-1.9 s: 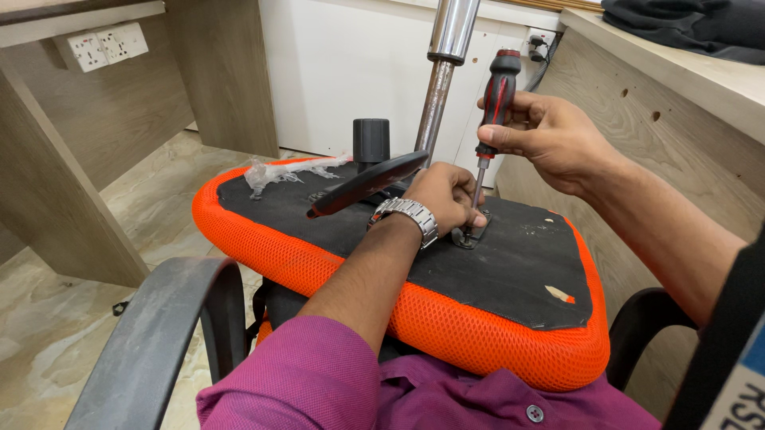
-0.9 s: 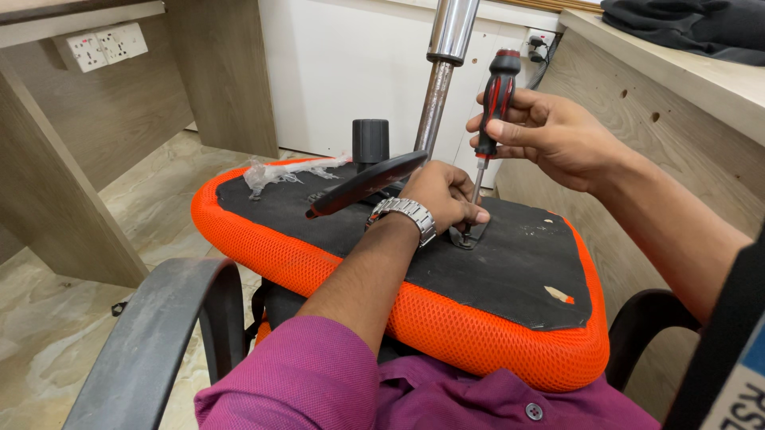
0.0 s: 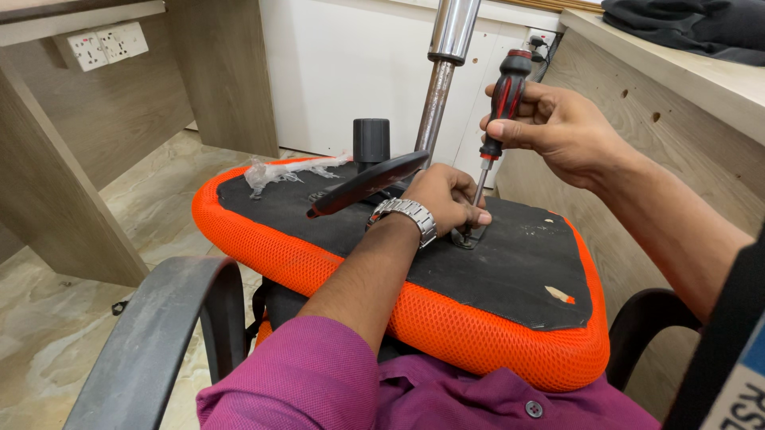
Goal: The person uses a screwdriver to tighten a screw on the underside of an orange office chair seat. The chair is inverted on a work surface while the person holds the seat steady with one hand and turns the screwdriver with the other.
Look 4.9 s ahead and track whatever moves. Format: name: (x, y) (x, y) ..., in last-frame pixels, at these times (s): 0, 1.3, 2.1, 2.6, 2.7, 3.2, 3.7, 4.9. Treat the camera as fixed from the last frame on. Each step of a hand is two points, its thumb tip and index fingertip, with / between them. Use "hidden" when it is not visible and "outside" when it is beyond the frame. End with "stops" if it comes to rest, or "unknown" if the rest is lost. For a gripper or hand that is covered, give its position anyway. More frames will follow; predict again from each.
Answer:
left hand: (485, 220)/(482, 207) (482, 224)/(473, 216) (485, 230)/(482, 216) (483, 232)/(477, 218) (483, 232)/(479, 218) (479, 230)/(478, 217) (480, 233)/(477, 221) (480, 239)/(476, 221)
right hand: (492, 131)/(490, 95) (479, 143)/(474, 130) (489, 149)/(468, 119) (483, 146)/(479, 127) (488, 145)/(479, 124) (487, 104)/(483, 105) (468, 115)/(465, 126) (493, 128)/(472, 97)

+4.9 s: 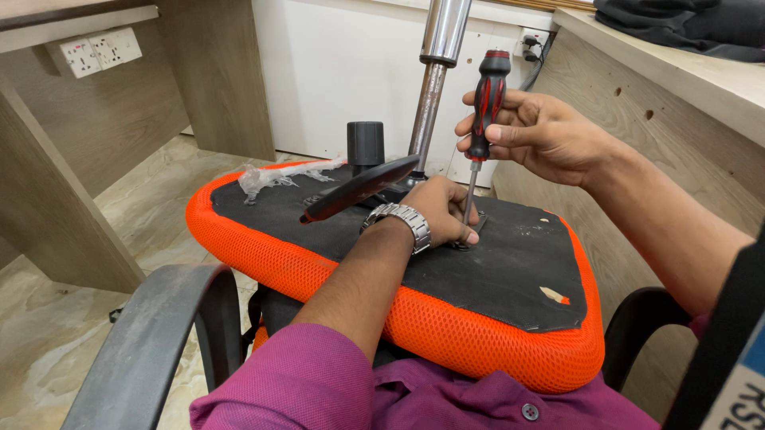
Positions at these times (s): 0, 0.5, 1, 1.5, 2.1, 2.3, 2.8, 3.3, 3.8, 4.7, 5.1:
left hand: (477, 242)/(474, 224) (478, 244)/(471, 225) (478, 244)/(469, 225) (478, 248)/(471, 224) (478, 238)/(475, 224) (480, 237)/(473, 226) (483, 233)/(474, 223) (477, 213)/(481, 206) (483, 222)/(475, 209) (483, 231)/(475, 216) (481, 227)/(475, 216)
right hand: (488, 131)/(467, 100) (482, 133)/(473, 103) (478, 133)/(474, 103) (470, 139)/(466, 123) (478, 154)/(469, 139) (487, 158)/(470, 137) (487, 136)/(490, 108) (491, 124)/(479, 105) (501, 127)/(474, 121) (476, 147)/(469, 116) (472, 137)/(472, 115)

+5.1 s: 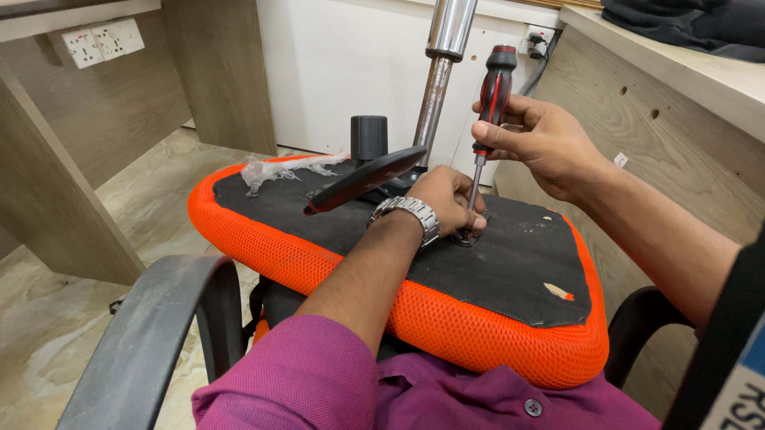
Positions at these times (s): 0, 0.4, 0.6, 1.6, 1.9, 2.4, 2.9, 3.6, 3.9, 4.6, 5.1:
left hand: (483, 224)/(478, 213) (482, 227)/(483, 210) (479, 226)/(479, 212) (483, 234)/(476, 221) (482, 234)/(473, 221) (480, 219)/(476, 211) (484, 224)/(474, 215) (483, 235)/(475, 220) (482, 238)/(474, 222) stops
right hand: (477, 133)/(477, 110) (488, 133)/(477, 100) (478, 132)/(482, 113) (496, 142)/(477, 99) (485, 141)/(483, 112) (479, 147)/(473, 130) (491, 146)/(470, 125) (489, 86)/(490, 132) (479, 96)/(482, 131) (476, 130)/(470, 118) (498, 136)/(471, 109)

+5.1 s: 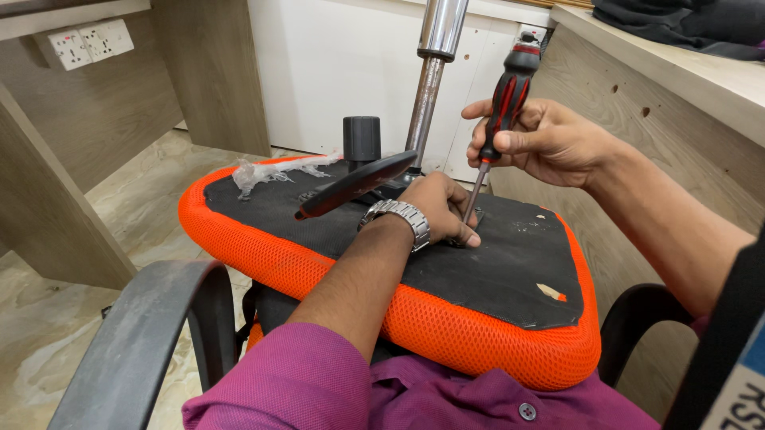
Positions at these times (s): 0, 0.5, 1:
right hand: (491, 137)/(464, 110) (481, 112)/(481, 87) (483, 117)/(473, 95)

